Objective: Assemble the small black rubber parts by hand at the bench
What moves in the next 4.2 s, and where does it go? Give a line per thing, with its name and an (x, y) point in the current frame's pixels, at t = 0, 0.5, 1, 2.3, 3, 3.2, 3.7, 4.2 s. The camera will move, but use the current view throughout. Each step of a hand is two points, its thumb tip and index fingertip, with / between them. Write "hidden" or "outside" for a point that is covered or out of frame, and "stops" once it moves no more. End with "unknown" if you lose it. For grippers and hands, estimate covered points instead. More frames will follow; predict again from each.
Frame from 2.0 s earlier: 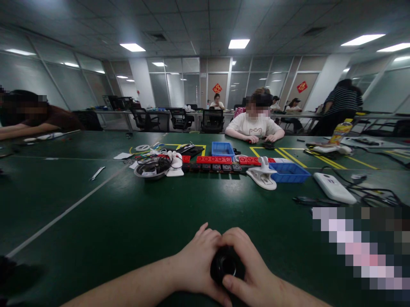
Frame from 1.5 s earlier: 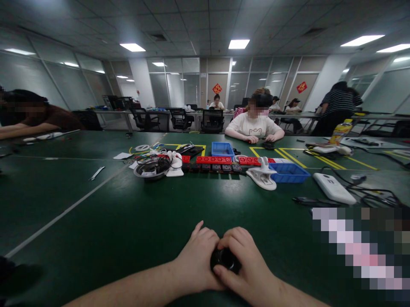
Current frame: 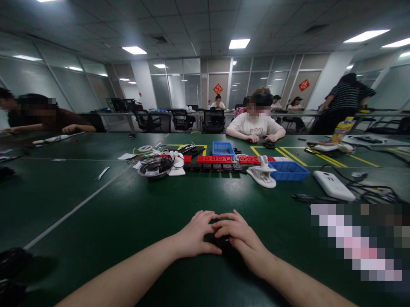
small black rubber wheel: (218, 234) (223, 239) (216, 218) (219, 201) (218, 203) (221, 205) (219, 208) (216, 214)
left hand: (221, 257)/(226, 236) (227, 267)/(221, 226) (220, 230)/(218, 213) (218, 210)/(213, 202) (220, 218)/(216, 192) (224, 216)/(214, 196) (220, 219)/(219, 204) (219, 230)/(221, 206)
right hand: (230, 239)/(216, 241) (219, 240)/(224, 229) (219, 218)/(210, 211) (216, 201)/(216, 195) (221, 202)/(217, 189) (218, 203)/(222, 190) (217, 208)/(214, 200) (215, 216)/(210, 204)

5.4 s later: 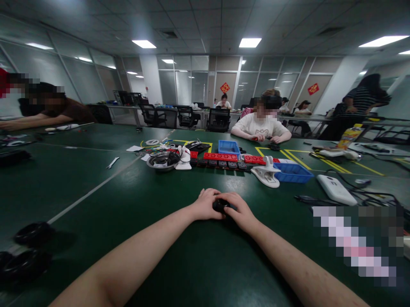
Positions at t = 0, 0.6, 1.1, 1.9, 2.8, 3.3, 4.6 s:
right hand: (223, 206)/(216, 200) (220, 205)/(224, 195) (224, 202)/(222, 197) (221, 204)/(223, 191) (225, 205)/(218, 198) (222, 203)/(223, 196) (220, 204)/(222, 201)

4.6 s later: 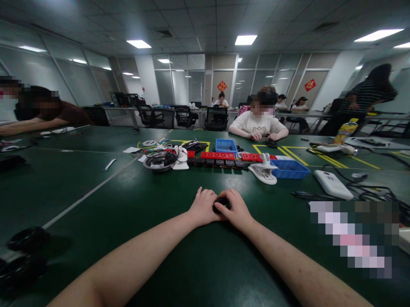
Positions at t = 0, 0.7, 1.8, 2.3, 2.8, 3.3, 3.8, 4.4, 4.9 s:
left hand: (227, 217)/(219, 203) (222, 219)/(226, 205) (220, 217)/(222, 203) (227, 218)/(219, 199) (220, 216)/(222, 202) (223, 220)/(221, 195) (228, 217)/(218, 204) (222, 220)/(223, 204) (228, 221)/(221, 195)
right hand: (216, 203)/(219, 200) (224, 205)/(213, 204) (223, 207)/(216, 203) (216, 205)/(222, 197) (223, 206)/(214, 200) (219, 208)/(215, 195) (218, 202)/(221, 199) (227, 206)/(214, 204) (217, 205)/(218, 192)

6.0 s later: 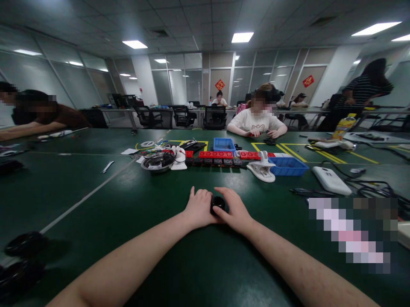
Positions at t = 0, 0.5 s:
right hand: (214, 208)/(213, 192) (219, 207)/(209, 200)

